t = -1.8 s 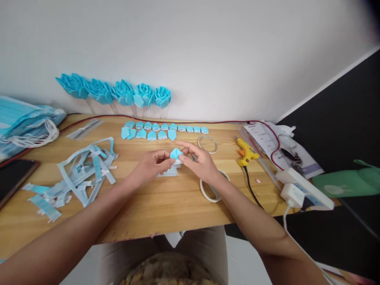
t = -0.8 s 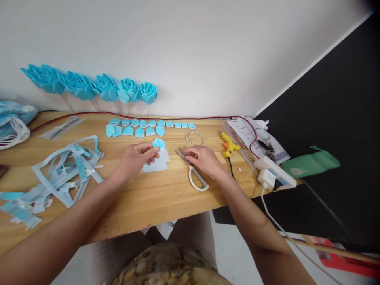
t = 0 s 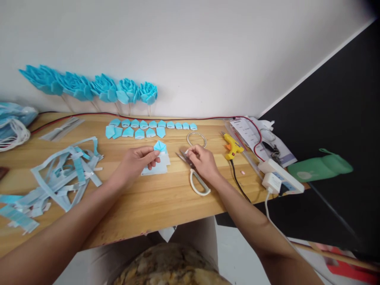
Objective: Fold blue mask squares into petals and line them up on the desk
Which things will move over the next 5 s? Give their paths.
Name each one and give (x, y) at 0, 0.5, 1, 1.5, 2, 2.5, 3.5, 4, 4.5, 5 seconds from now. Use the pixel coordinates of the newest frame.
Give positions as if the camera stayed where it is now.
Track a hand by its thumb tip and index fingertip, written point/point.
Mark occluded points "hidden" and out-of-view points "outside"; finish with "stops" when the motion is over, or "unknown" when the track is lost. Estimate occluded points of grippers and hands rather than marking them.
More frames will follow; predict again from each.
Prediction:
folded blue mask petal: (160, 147) (160, 150) (161, 152) (161, 152) (160, 152) (163, 151) (166, 156) (167, 155) (163, 153) (167, 157)
left hand: (161, 152)/(158, 163) (160, 153)/(157, 164) (162, 155)/(157, 166) (161, 154)/(158, 166) (160, 152)/(156, 163) (161, 153)/(156, 165) (164, 157)/(158, 165) (166, 159)/(161, 165) (162, 154)/(159, 159) (165, 159)/(161, 162)
right hand: (188, 153)/(187, 155) (173, 148)/(166, 148) (175, 152)/(166, 151) (173, 153)/(165, 152) (170, 157)/(161, 153) (167, 155)/(162, 142) (170, 150)/(164, 141) (173, 146)/(166, 139) (166, 156)/(162, 142) (169, 151)/(163, 140)

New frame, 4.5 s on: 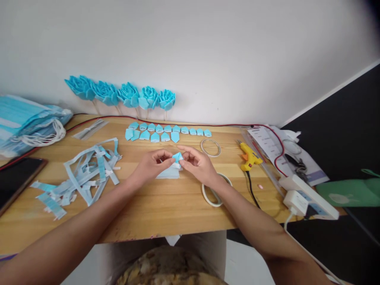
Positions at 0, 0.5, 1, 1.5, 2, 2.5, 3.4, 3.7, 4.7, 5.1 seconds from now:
folded blue mask petal: (177, 158) (181, 164) (178, 156) (178, 157) (179, 157) (179, 155) (180, 158) (197, 137) (184, 138) (184, 139)
left hand: (176, 160)/(173, 164) (179, 165)/(174, 168) (175, 156)/(168, 165) (178, 163)/(169, 169) (175, 159)/(170, 165) (174, 155)/(166, 166) (177, 161)/(172, 164) (175, 163)/(172, 169) (174, 166)/(173, 171) (175, 166)/(168, 174)
right hand: (180, 162)/(177, 147) (183, 157)/(178, 146) (182, 161)/(177, 147) (183, 160)/(178, 147) (182, 158)/(178, 145) (186, 154)/(181, 142) (185, 156)/(184, 147) (201, 137)/(201, 124) (189, 136)/(186, 128) (215, 131)/(208, 124)

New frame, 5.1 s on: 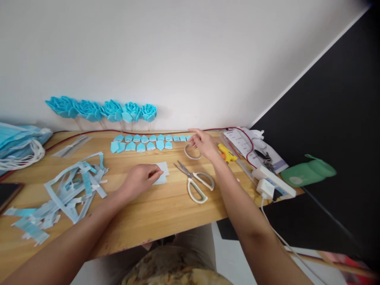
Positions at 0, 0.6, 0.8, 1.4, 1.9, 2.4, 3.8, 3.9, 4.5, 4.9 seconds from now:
pale blue mask square: (161, 173) (161, 173) (161, 173) (161, 173) (160, 165) (151, 154) (152, 157) stops
white-handled scissors: (195, 180) (195, 180) (193, 181) (205, 196) stops
thin white tape roll: (192, 151) (205, 159) stops
left hand: (161, 171)/(156, 179) (159, 166)/(153, 174) (158, 166)/(155, 174) (154, 163)/(151, 172) (161, 167)/(155, 178) (153, 155)/(159, 156) (155, 158)/(157, 154) (155, 158)/(157, 154) (156, 161)/(156, 152) (157, 159)/(155, 150)
right hand: (195, 136)/(188, 131) (204, 168)/(201, 163) (196, 185)/(191, 176) (185, 180)/(178, 173) (170, 164)/(168, 166) (165, 160)/(158, 161) (164, 161)/(163, 160) (165, 161)/(164, 160) (166, 160)/(165, 162) (167, 159)/(164, 152)

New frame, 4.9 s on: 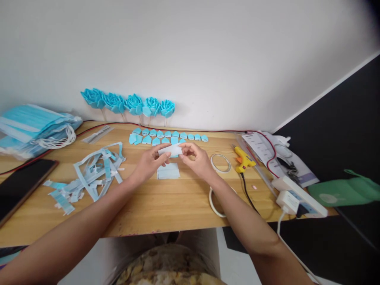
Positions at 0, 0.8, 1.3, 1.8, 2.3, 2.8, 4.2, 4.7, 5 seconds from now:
pale blue mask square: (170, 150) (171, 151) (172, 149) (172, 151) (175, 160) (176, 163) stops
white-handled scissors: (215, 199) (215, 199) (215, 199) (215, 199) (215, 199) (215, 199) (213, 190) (215, 186) (200, 185)
thin white tape roll: (220, 162) (220, 162) (220, 162) (220, 162) (220, 162) (220, 162) (178, 147) stops
left hand: (172, 154)/(170, 145) (171, 156)/(170, 144) (172, 155)/(170, 143) (169, 154)/(169, 143) (168, 157)/(167, 144) (171, 156)/(174, 152) (174, 154)/(175, 159) stops
right hand: (181, 156)/(179, 148) (179, 155)/(179, 139) (181, 154)/(179, 140) (181, 158)/(176, 142) (196, 148)/(189, 140) unknown

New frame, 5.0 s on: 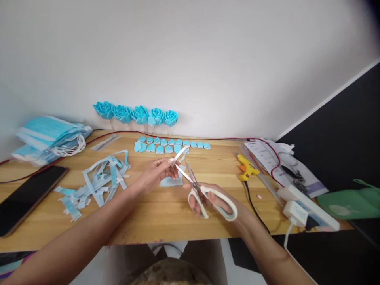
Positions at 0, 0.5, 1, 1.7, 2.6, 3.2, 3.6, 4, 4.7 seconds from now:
white-handled scissors: (202, 193) (195, 187) (200, 187) (203, 201) (198, 192) (201, 192) (178, 213) (202, 192) (199, 193)
thin white tape roll: (180, 154) (187, 160) (190, 160) (182, 158) (189, 162) (189, 161) (180, 159) (182, 158) (185, 161)
left hand: (175, 160)/(180, 167) (181, 171)/(183, 174) (181, 174)/(186, 176) (175, 163)/(177, 173) (180, 170)/(179, 182) (180, 170)/(179, 180) (177, 164)/(178, 175) (174, 163)/(177, 172) (178, 165)/(177, 177)
right hand: (210, 195)/(186, 189) (203, 186)/(181, 186) (206, 183)/(185, 185) (211, 205)/(185, 196) (203, 190)/(182, 188) (204, 185)/(183, 188) (175, 222)/(164, 206) (212, 196)/(186, 188) (205, 192)/(182, 189)

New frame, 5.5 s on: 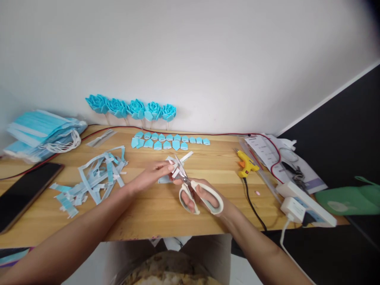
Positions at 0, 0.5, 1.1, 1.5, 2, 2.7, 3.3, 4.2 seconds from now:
white-handled scissors: (191, 187) (191, 187) (185, 180) (188, 180) (191, 180) (191, 189) (193, 185) (192, 183)
thin white tape roll: (185, 157) (185, 156) (187, 158) (188, 158) (190, 157) (178, 151) (172, 145) (180, 154)
left hand: (175, 166)/(174, 177) (175, 167)/(176, 177) (177, 169)/(179, 182) (178, 170)/(179, 180) (175, 172)/(181, 170) (174, 160)/(177, 167) (162, 148)/(163, 162) (171, 158)/(175, 171)
right hand: (198, 186)/(177, 184) (198, 187)/(174, 182) (193, 181)/(169, 175) (196, 178)/(175, 181) (202, 176)/(176, 178) (201, 196)/(174, 191) (198, 185)/(178, 184) (196, 184)/(178, 184)

